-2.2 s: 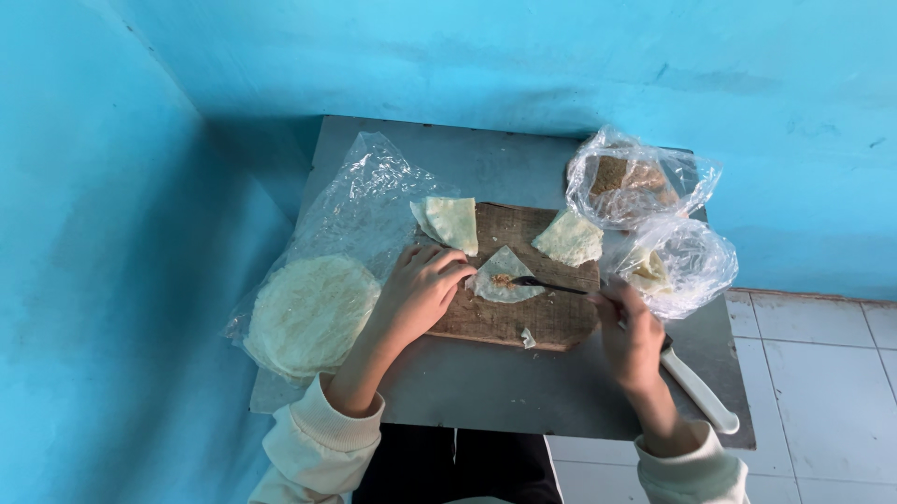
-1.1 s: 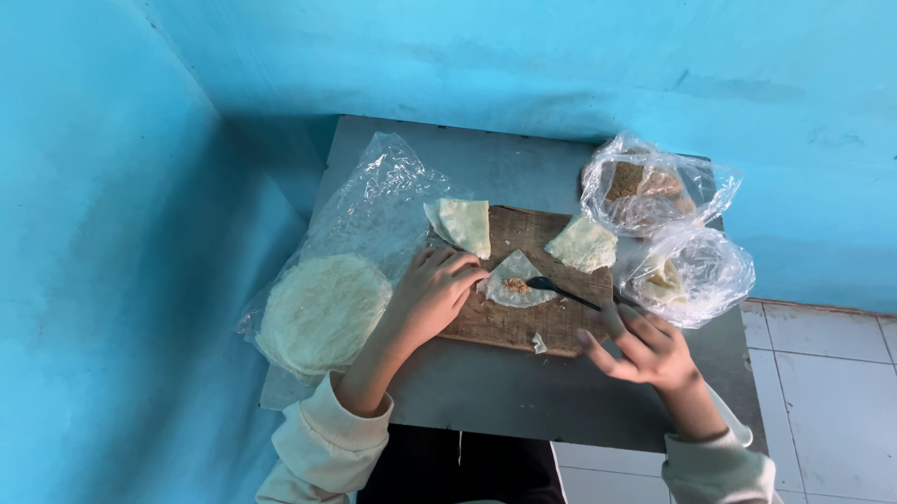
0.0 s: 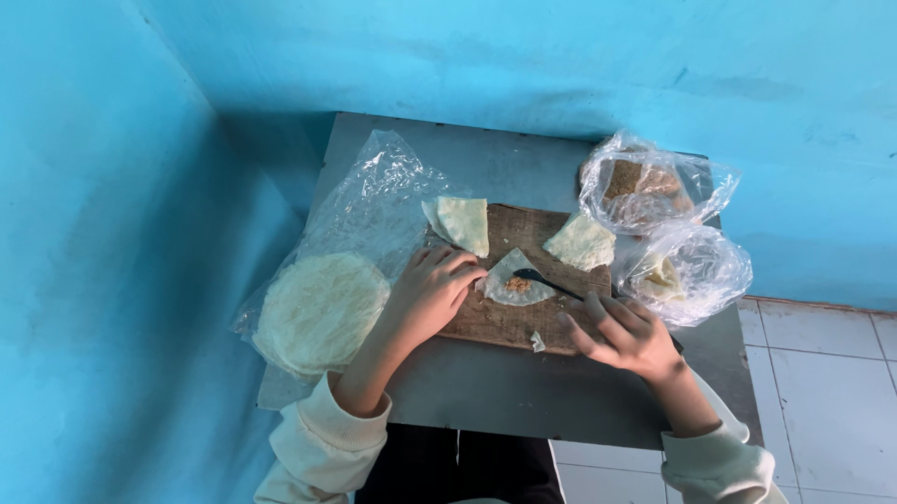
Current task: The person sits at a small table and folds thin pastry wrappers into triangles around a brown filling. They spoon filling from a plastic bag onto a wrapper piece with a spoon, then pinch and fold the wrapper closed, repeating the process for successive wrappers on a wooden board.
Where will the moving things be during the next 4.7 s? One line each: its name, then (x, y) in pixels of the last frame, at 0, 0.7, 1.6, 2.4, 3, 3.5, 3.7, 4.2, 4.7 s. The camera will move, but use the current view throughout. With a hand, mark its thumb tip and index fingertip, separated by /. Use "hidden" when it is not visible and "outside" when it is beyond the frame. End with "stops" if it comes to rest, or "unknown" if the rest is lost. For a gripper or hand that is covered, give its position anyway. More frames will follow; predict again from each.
small black spoon: (551, 284) (636, 193) (627, 197) stops
left hand: (468, 284)/(479, 272) (482, 285)/(480, 277) (479, 281)/(477, 276) (512, 306)/(504, 291) (505, 289)/(499, 286) (500, 298)/(492, 283) (495, 291)/(488, 287) (497, 286)/(497, 278) (492, 292)/(501, 283)
right hand: (592, 313)/(575, 315) (651, 198)/(678, 153) (566, 316)/(539, 281) (571, 300)/(574, 276) (563, 314)/(554, 292) (562, 301)/(561, 288) (564, 297)/(565, 284) (559, 297)/(558, 271) (554, 306)/(545, 276)

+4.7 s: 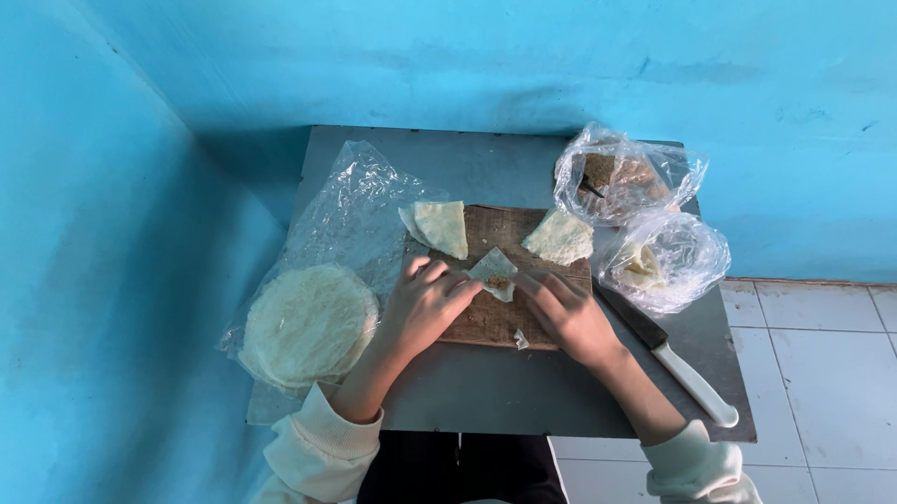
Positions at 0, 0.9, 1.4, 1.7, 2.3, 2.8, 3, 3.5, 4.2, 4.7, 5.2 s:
small black spoon: (593, 190) (593, 190) (593, 190) (593, 190) (597, 190) (600, 173) (598, 179) (612, 185) (544, 262) (528, 269) (526, 274)
left hand: (469, 293)/(477, 283) (461, 291)/(476, 279) (476, 292)/(489, 279) (469, 291)/(490, 274) (461, 279)/(493, 252) (460, 282)/(492, 249) (460, 282)/(492, 248) (471, 286)/(486, 244) (476, 286)/(495, 244) (468, 283)/(483, 242) (468, 284)/(482, 241)
right hand: (531, 303)/(518, 274) (536, 301)/(518, 276) (530, 297)/(510, 261) (535, 289)/(529, 260) (593, 191)/(605, 174) (619, 185)/(606, 170) (607, 183)/(599, 174) (632, 188)/(630, 180) (578, 266)/(571, 257) (567, 278)/(560, 268) (570, 290)/(555, 281)

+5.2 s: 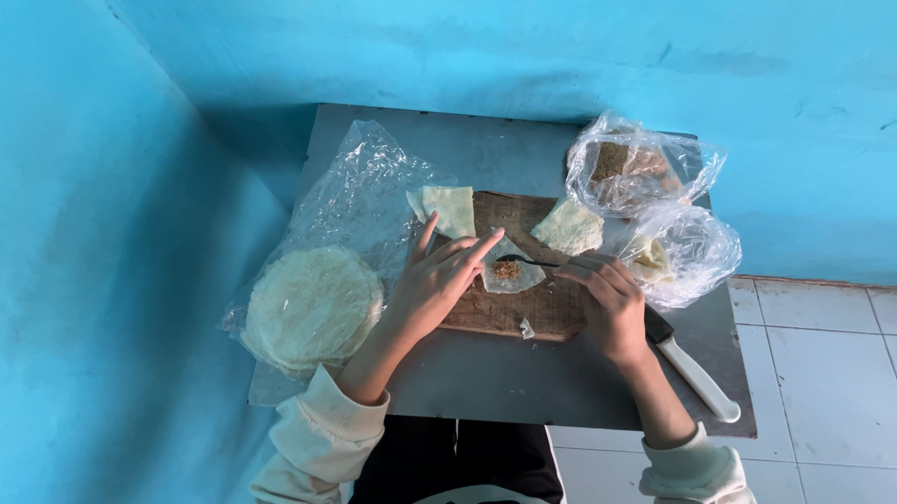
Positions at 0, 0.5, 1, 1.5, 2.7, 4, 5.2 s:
small black spoon: (537, 263) (630, 202) hidden hidden hidden hidden hidden
left hand: (477, 271)/(495, 228) (478, 270)/(498, 230) (489, 270)/(515, 236) (479, 267)/(515, 235) (489, 270)/(524, 246) (497, 274)/(520, 242) (480, 287)/(518, 277)
right hand: (581, 281)/(566, 271) (654, 223)/(650, 215) (615, 211)/(625, 191) (557, 278)/(556, 266) (521, 268)/(531, 249) (515, 277)/(527, 251) (541, 303)/(527, 281)

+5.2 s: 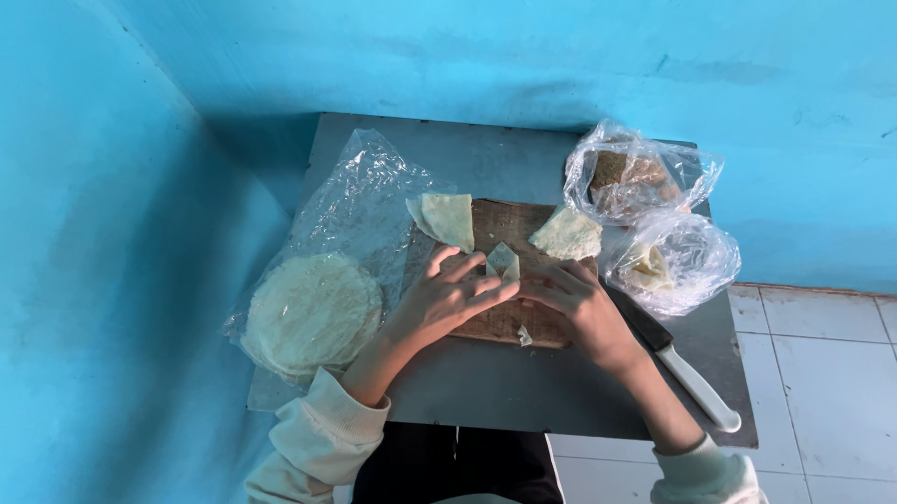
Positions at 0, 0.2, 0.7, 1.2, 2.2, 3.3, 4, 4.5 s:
left hand: (478, 294)/(514, 284) (482, 296)/(512, 282) (500, 291)/(511, 263) (498, 290)/(504, 273) (497, 294)/(495, 280) (493, 283)/(495, 271) stops
right hand: (537, 310)/(524, 288) (538, 306)/(522, 289) (523, 284)/(526, 271) (523, 286)/(526, 273) (524, 298)/(521, 278) (522, 287)/(517, 271) stops

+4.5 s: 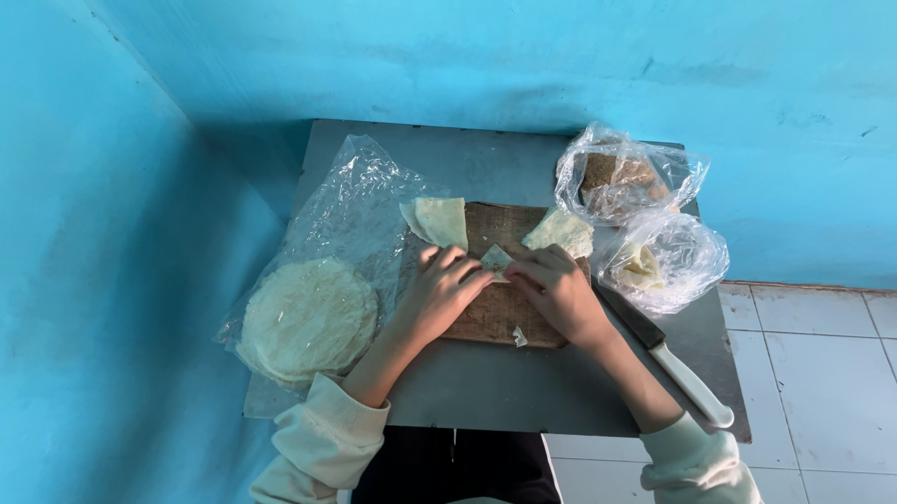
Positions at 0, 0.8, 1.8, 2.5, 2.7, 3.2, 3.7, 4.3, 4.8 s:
left hand: (484, 286)/(489, 273) (480, 287)/(482, 272) (475, 283)/(483, 268) (481, 278)/(484, 264) (486, 282)/(484, 266) (484, 275)/(494, 262) (481, 267)/(494, 253) (491, 270)/(494, 256) (490, 265)/(492, 257)
right hand: (516, 282)/(512, 268) (513, 290)/(508, 275) (518, 280)/(508, 264) (512, 279)/(509, 262) (514, 282)/(510, 265) (519, 275)/(515, 260) (521, 272)/(515, 255) (517, 273)/(516, 258) (515, 260)/(513, 249)

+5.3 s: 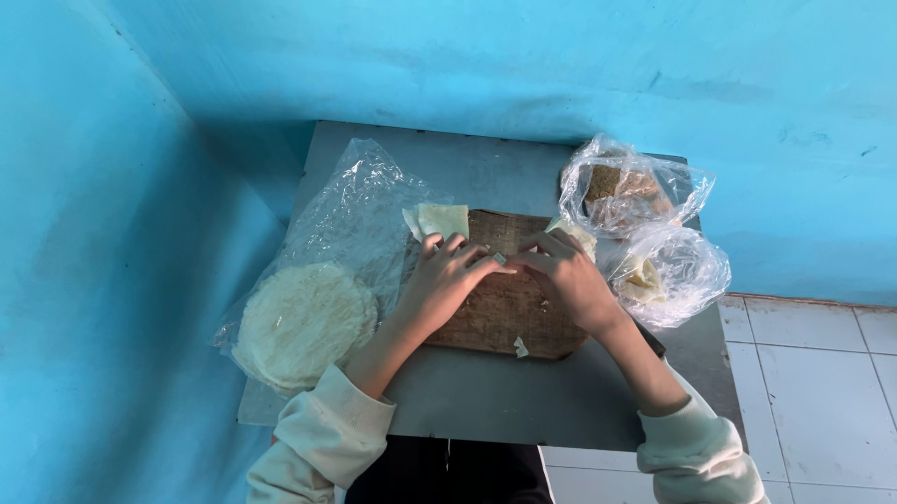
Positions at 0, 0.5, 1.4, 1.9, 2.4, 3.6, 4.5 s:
thin triangular pastry wrapper: (502, 266) (507, 265) (507, 265) (499, 257) (498, 253) (497, 242) (594, 405)
left hand: (485, 275)/(495, 263) (504, 278)/(501, 266) (498, 271)/(496, 262) (491, 261)/(491, 250) (491, 255)/(490, 246) (487, 246)/(487, 232) (511, 286)/(517, 266)
right hand: (522, 274)/(512, 261) (523, 280)/(521, 264) (525, 276)/(516, 259) (510, 263)/(508, 246) (521, 263)/(511, 247) (521, 254)/(513, 230) (622, 426)/(618, 402)

